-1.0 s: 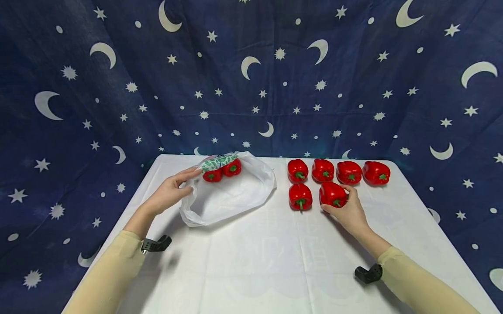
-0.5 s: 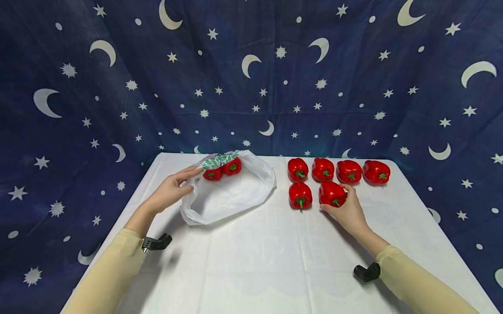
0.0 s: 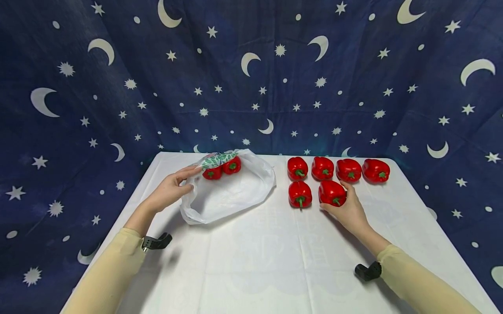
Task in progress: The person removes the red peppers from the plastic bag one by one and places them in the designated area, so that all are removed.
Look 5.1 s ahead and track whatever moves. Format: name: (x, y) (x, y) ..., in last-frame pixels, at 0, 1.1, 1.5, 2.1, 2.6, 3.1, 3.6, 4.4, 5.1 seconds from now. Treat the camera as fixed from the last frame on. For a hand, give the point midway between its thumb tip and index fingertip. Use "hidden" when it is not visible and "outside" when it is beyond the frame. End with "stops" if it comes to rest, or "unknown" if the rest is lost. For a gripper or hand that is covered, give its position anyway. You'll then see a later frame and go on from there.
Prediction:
left hand: (198, 178) (197, 166) stops
right hand: (336, 194) (347, 180) (303, 181) (234, 181) (220, 173) (213, 169) (211, 168) (215, 176) (212, 177)

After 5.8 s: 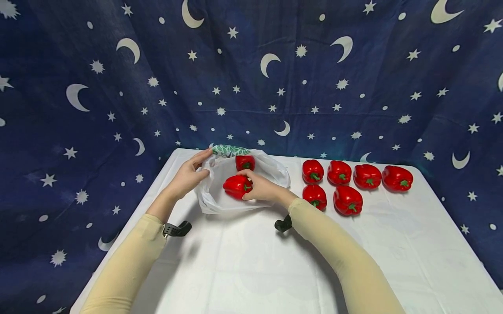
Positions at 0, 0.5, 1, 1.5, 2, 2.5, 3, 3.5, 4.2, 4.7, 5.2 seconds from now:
red bell pepper: (237, 187) (240, 192) (241, 193) (241, 190) (255, 181) (298, 172) (346, 175) (383, 191) (384, 204) stops
right hand: (240, 187) (244, 191) (243, 192) (243, 191) (259, 181) (302, 173) (353, 175) (390, 193) (391, 206) stops

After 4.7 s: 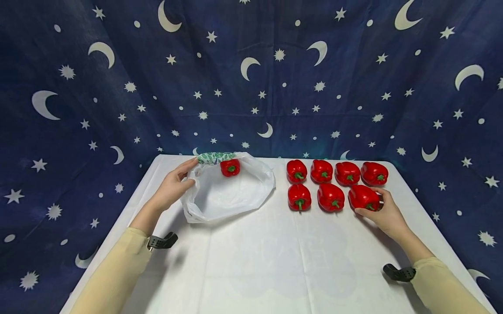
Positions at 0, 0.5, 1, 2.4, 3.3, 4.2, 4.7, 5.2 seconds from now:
red bell pepper: (229, 167) (229, 167) (229, 167) (229, 167) (228, 167) (228, 173) (230, 193) (231, 195)
right hand: (369, 199) (370, 198) (383, 180) (241, 180) (230, 166) (229, 173) (233, 193) (234, 194)

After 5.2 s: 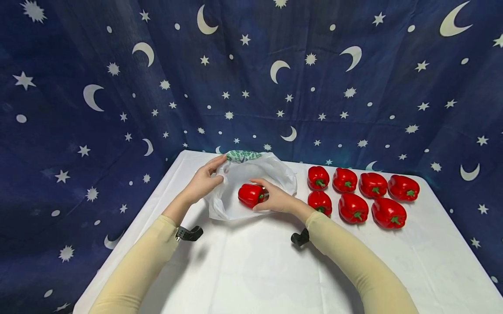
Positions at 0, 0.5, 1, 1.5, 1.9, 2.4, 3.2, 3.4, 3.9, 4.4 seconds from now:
red bell pepper: (251, 195) (251, 196) (252, 195) (261, 189) (288, 184) (325, 182) (402, 192) (412, 193) (434, 208) (429, 217)
right hand: (253, 195) (253, 197) (253, 197) (264, 191) (291, 187) (330, 186) (407, 195) (420, 198) (439, 209) (437, 218)

